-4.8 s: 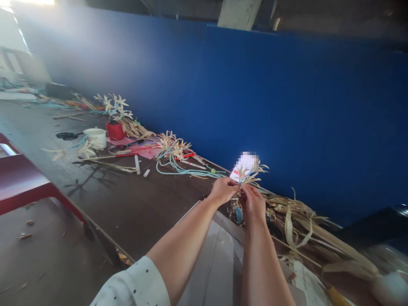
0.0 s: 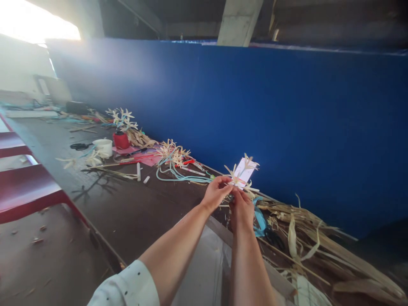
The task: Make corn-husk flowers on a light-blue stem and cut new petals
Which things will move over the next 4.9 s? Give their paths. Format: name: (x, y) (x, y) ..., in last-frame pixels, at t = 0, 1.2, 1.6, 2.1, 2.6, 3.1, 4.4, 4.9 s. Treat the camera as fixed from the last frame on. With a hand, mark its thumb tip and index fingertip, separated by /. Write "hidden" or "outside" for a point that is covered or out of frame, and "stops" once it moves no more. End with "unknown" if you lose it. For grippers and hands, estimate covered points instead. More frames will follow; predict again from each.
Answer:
corn-husk flower sprig on a light-blue wrapped wire stem: (240, 179) (235, 179) (235, 177) (234, 179) (233, 181) (243, 178) (250, 184) (253, 193)
left hand: (232, 186)/(230, 182) (231, 179)/(230, 183) (232, 181)/(228, 185) (230, 183)/(229, 184) (230, 182)/(228, 184) (235, 183)/(236, 183) (245, 197)/(243, 199) (248, 203)/(243, 205)

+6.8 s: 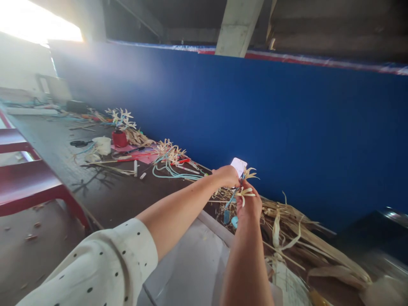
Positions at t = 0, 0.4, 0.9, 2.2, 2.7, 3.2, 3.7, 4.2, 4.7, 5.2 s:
corn-husk flower sprig on a light-blue wrapped wire stem: (242, 184) (242, 185) (242, 185) (240, 184) (240, 183) (240, 180) (240, 178) (239, 177) (223, 168) (230, 166)
left hand: (240, 186)/(238, 184) (242, 186)/(238, 185) (239, 184)/(237, 180) (236, 188)/(237, 187) (237, 185)/(235, 182) (235, 180)/(235, 180) (238, 180)/(236, 180) (238, 181)/(234, 179) (229, 164)/(224, 163) (234, 163)/(230, 163)
right hand: (243, 181)/(243, 180) (244, 182)/(243, 179) (242, 182)/(242, 181) (246, 179)/(244, 182) (243, 179)/(242, 180) (245, 180)/(241, 180) (245, 179)/(243, 180) (243, 180)/(241, 179) (219, 180)/(217, 181) (217, 180)/(216, 180)

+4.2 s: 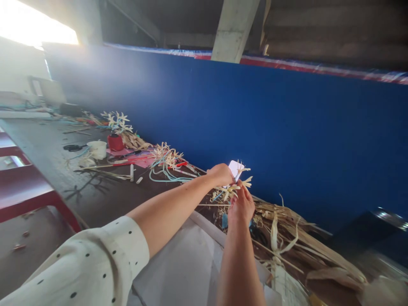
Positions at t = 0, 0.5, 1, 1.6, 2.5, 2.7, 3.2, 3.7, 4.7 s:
corn-husk flower sprig on a light-blue wrapped wire stem: (237, 180) (220, 171) (227, 169) (248, 179) (238, 171) (234, 167) (240, 166) stops
left hand: (235, 184)/(232, 183) (226, 168)/(221, 166) (231, 166)/(227, 166) (225, 178)/(223, 184) (231, 211)/(230, 213) (230, 208)/(230, 208) (230, 209)/(231, 212) stops
right hand: (240, 184)/(238, 182) (216, 184)/(215, 184) (214, 184)/(213, 184) (236, 186)/(233, 183) (238, 187)/(230, 182) (232, 189)/(228, 189) (233, 190)/(230, 193) (234, 191)/(230, 194) (233, 191)/(230, 190)

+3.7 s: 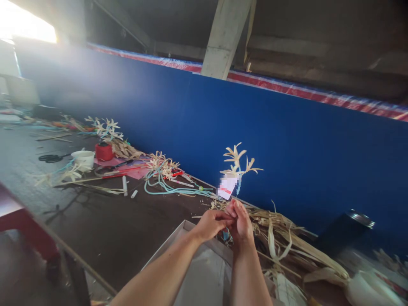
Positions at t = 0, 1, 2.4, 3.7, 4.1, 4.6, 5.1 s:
left hand: (234, 221)/(234, 224) (234, 220)/(235, 222) (232, 222)/(234, 222) (231, 219)/(231, 221) (230, 219)/(231, 224) (231, 222)/(234, 218) (231, 217)/(233, 213)
right hand: (236, 202)/(232, 205) (235, 202)/(231, 201) (234, 202)/(230, 200) (230, 202)/(230, 195) stops

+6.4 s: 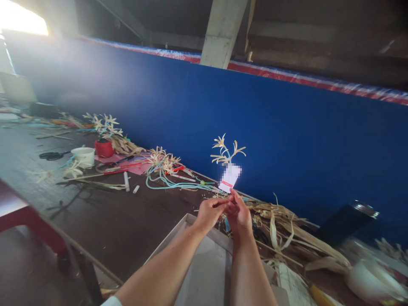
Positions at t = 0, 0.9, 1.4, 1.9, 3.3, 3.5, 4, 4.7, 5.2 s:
corn-husk flower sprig on a light-blue wrapped wire stem: (229, 161) (225, 160) (222, 161) (213, 163) (205, 148) (208, 148) (210, 151) stops
left hand: (228, 204)/(229, 201) (225, 202)/(225, 203) (221, 199)/(222, 199) (216, 194)/(216, 192) (209, 186)/(210, 184) (210, 188)/(211, 185) (212, 190)/(214, 188) (213, 191)/(215, 187) (214, 191)/(215, 185)
right hand: (236, 195)/(233, 191) (234, 195)/(231, 191) (231, 195)/(228, 191) (231, 195)/(228, 192) (233, 195)/(229, 192) (233, 195)/(229, 192) (216, 201)/(213, 202) (211, 204)/(208, 200) (211, 203)/(208, 200)

